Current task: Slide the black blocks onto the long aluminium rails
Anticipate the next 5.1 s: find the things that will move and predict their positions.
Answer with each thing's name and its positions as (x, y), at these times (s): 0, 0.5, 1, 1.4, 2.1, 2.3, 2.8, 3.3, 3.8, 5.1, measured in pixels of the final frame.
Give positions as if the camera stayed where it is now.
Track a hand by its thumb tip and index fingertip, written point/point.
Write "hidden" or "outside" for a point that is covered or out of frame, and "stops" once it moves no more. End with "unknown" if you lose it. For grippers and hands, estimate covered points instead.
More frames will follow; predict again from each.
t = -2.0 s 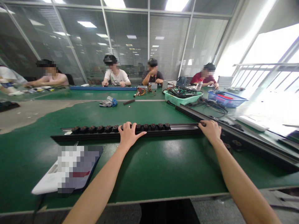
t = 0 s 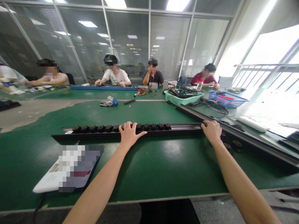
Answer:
right hand: (203, 124)/(204, 122) (203, 124)/(204, 122) (204, 124)/(204, 122) (204, 124)/(205, 122) (205, 124)/(205, 122) (205, 124)/(206, 122) (206, 124)/(206, 122) (206, 123)/(207, 122) (206, 123)/(207, 122) (209, 124)/(210, 123)

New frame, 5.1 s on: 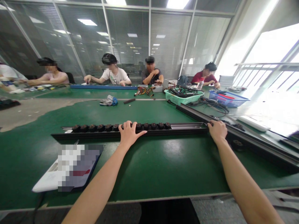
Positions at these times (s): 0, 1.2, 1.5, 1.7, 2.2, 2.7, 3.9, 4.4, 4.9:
black round block: (212, 124) (217, 131) (218, 133) stops

